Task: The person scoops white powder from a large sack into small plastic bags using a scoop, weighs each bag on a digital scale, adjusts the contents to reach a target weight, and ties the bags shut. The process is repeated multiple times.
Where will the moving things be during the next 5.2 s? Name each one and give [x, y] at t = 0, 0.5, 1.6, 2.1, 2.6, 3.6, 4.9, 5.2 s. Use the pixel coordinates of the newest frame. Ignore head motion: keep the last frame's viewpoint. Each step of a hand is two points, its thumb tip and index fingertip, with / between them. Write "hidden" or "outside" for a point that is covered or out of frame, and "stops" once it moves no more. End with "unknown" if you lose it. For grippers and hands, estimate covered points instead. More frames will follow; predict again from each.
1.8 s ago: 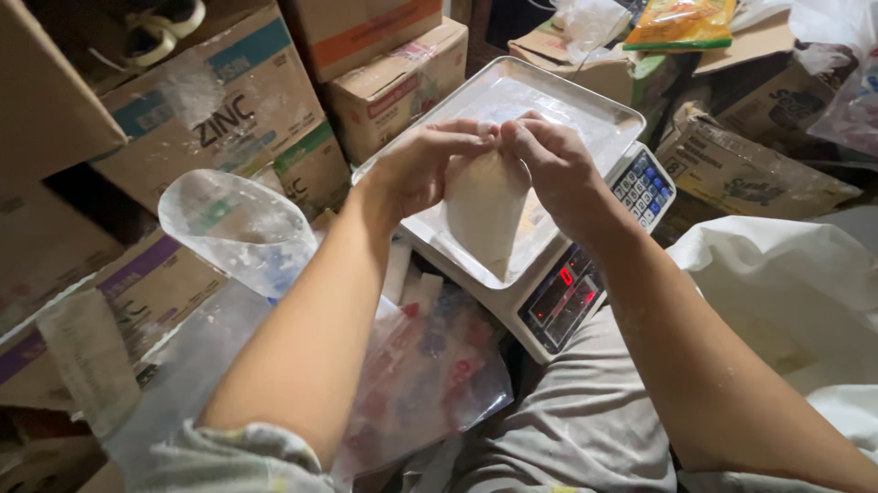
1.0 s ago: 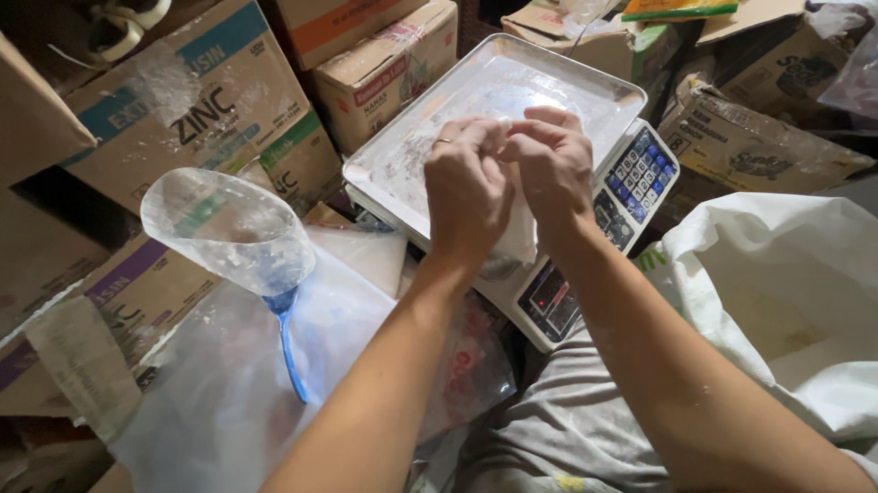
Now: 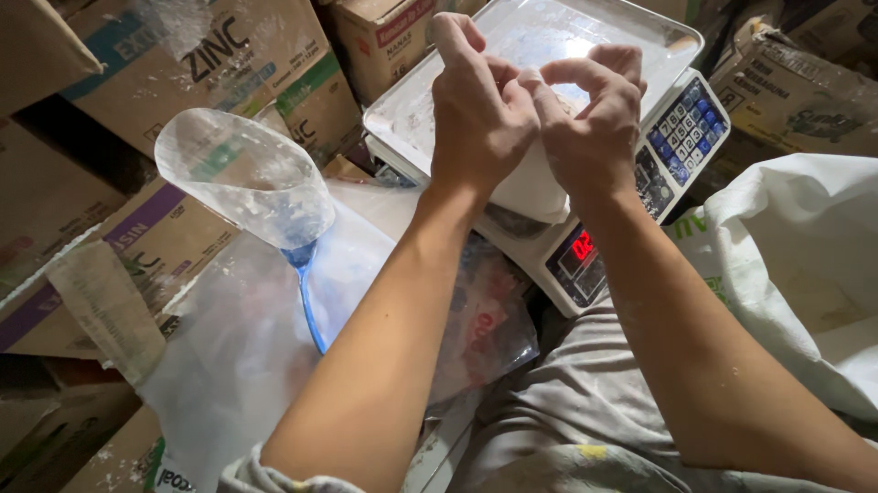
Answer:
small plastic bag filled with white powder: [532, 175] [531, 164] [531, 160] [559, 154] [540, 161] [611, 164] [538, 171] [546, 182]
left hand: [506, 73]/[478, 40] [528, 74]/[526, 88] [506, 0]/[511, 10] [573, 77]/[598, 86] [573, 33]/[579, 65] [602, 33]/[595, 40] [553, 88]/[542, 82] [529, 100]/[537, 84]
right hand: [525, 85]/[538, 81] [544, 89]/[546, 82] [527, 79]/[532, 74] unknown

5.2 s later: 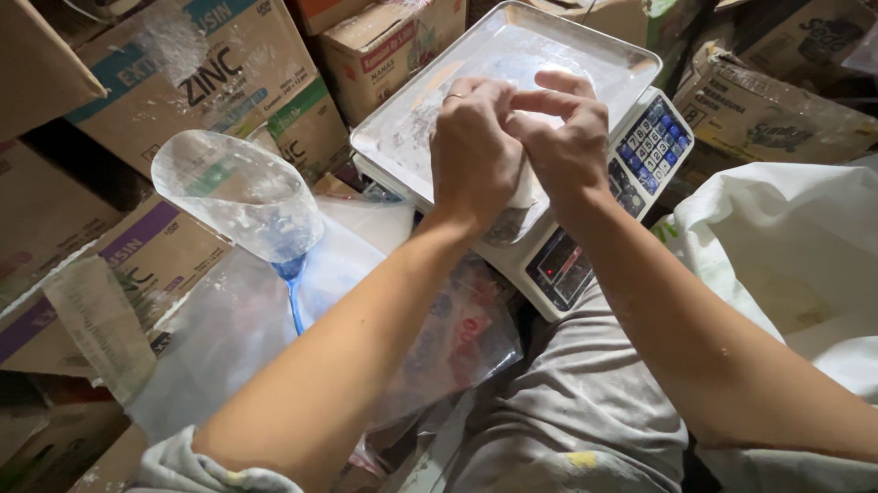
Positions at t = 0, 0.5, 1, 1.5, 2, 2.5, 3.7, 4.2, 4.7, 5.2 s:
small plastic bag filled with white powder: [523, 185] [498, 170] [504, 170] [504, 171] [504, 169] [493, 171] [501, 169] [512, 177] [538, 174] [772, 199]
left hand: [502, 108]/[510, 95] [490, 85]/[468, 67] [476, 95]/[455, 61] [488, 107]/[476, 89] [505, 114]/[502, 100] [497, 89]/[497, 96] [517, 101]/[534, 107] [522, 113]/[529, 131] [552, 105]/[562, 105] [877, 19]/outside
right hand: [514, 116]/[512, 103] [497, 107]/[505, 104] [501, 114]/[502, 111] [505, 108]/[476, 112] [523, 118]/[517, 97] [512, 129]/[517, 105] [522, 79]/[539, 124] [541, 82]/[537, 128] [571, 70]/[579, 118] outside/[871, 108]

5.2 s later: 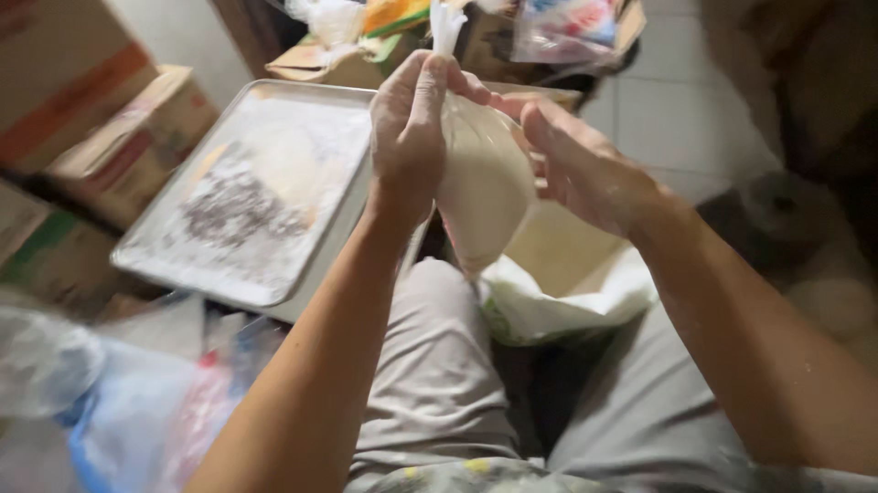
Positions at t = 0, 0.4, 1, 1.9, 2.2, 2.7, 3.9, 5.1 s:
small plastic bag filled with white powder: [483, 185] [652, 261] [804, 432] [802, 469] [802, 469] [802, 469] hidden hidden
left hand: [437, 60]/[464, 88] [691, 141]/[701, 162] outside outside outside outside [288, 352]/[281, 321] [223, 399]/[212, 369]
right hand: [531, 118]/[490, 108] [716, 267]/[657, 236] outside/[828, 412] outside outside outside [343, 324]/[330, 312] [312, 280]/[317, 286]

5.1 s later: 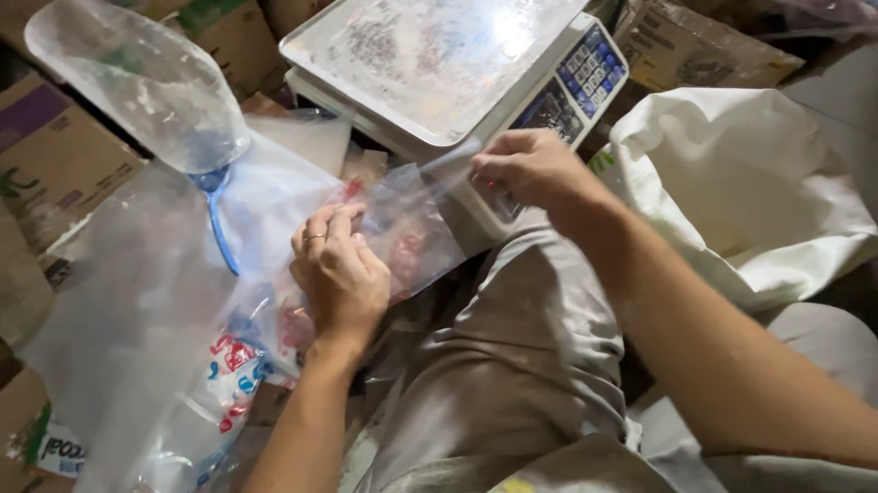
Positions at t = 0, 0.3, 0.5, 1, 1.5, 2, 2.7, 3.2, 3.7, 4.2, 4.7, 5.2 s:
empty clear plastic bag: [436, 203] [536, 153] [579, 178] [629, 220] [655, 218] [682, 245] [695, 204] [706, 190] [696, 121] [694, 145] [685, 187] [686, 200]
left hand: [360, 241]/[360, 209] [384, 229]/[379, 195] [466, 219]/[465, 195] [512, 218]/[505, 225] [601, 192]/[589, 199] [692, 226]/[669, 227] [648, 174]/[657, 175] [696, 157]/[688, 117] [668, 110]/[689, 102] [671, 149]/[683, 126] [663, 172]/[663, 173] [663, 182]/[664, 181]
right hand: [480, 162]/[478, 171] [630, 111]/[623, 118] [697, 135]/[691, 144] [759, 206]/[751, 215] [714, 189]/[706, 187] [703, 194]/[680, 215] [764, 197]/[766, 207] [748, 191]/[731, 183] [718, 173]/[701, 167] [639, 239]/[642, 231] [598, 248]/[603, 245] [602, 219]/[595, 219]

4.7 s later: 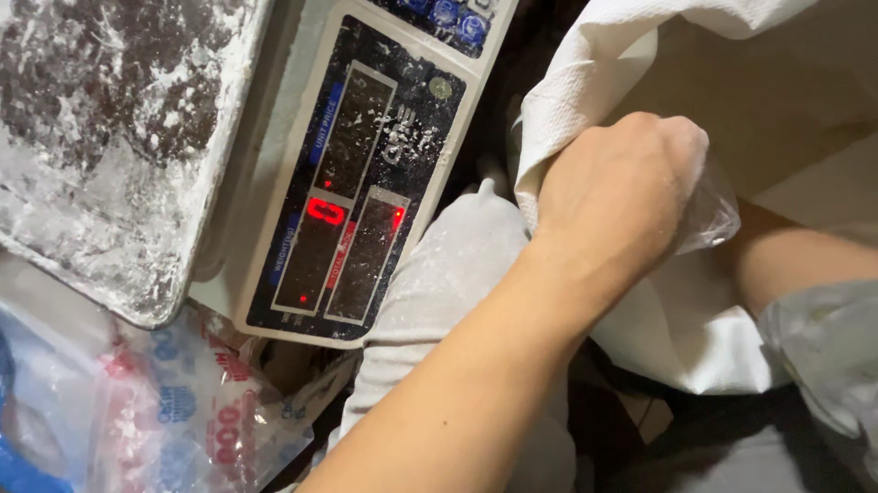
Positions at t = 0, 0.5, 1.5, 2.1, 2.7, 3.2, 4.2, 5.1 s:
empty clear plastic bag: [705, 205] [708, 222] [645, 423] [149, 468] outside [62, 490] outside outside
clear plastic scoop: outside outside outside outside outside outside outside [352, 109]
left hand: [666, 173]/[667, 172] [668, 185]/[672, 180] [520, 402]/[585, 326] outside outside outside outside outside
right hand: [617, 169]/[628, 155] [607, 157]/[601, 150] [727, 246]/[714, 195] [225, 393]/[232, 286] [40, 422]/[33, 353] outside/[2, 319] outside [464, 389]/[468, 113]

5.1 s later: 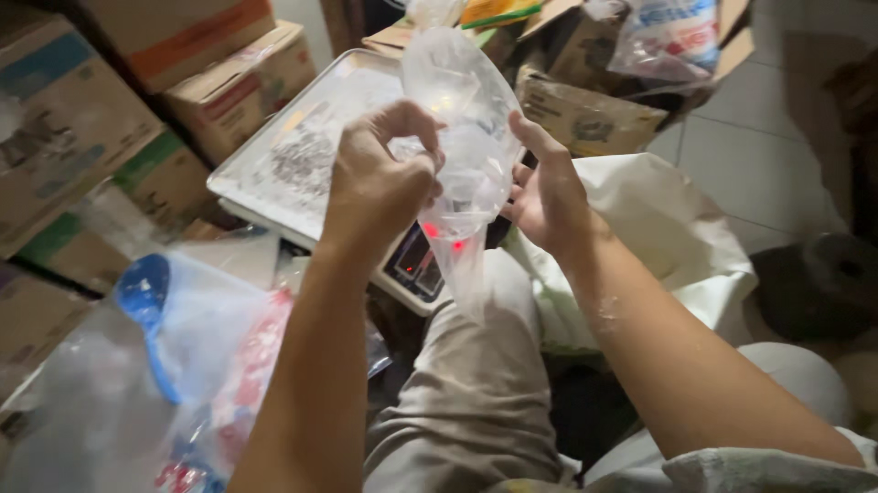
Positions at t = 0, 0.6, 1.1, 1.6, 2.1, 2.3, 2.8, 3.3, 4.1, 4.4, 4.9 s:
empty clear plastic bag: [458, 233] [530, 178] [537, 141] [537, 147] [533, 154] [532, 155] [525, 159] [525, 157] [532, 156] [510, 148] [538, 188]
clear plastic scoop: [464, 123] [600, 177] [593, 242] hidden hidden hidden hidden hidden [565, 279] [585, 265] [607, 229]
left hand: [425, 160]/[435, 150] [496, 153]/[515, 141] [512, 132]/[518, 113] [512, 142]/[518, 125] [504, 151]/[511, 136] [501, 150]/[509, 134] [489, 158]/[499, 141] [490, 155]/[504, 140] [484, 161]/[504, 144] [459, 150]/[479, 129] [519, 166]/[528, 161]
right hand: [519, 120]/[501, 122] [651, 171]/[630, 176] [622, 236]/[643, 236] [588, 261]/[604, 215] [608, 260]/[606, 219] [599, 263]/[602, 225] [546, 271]/[551, 246] [537, 282]/[541, 264] [579, 272]/[581, 273] [623, 259]/[616, 260] [653, 237]/[651, 232]

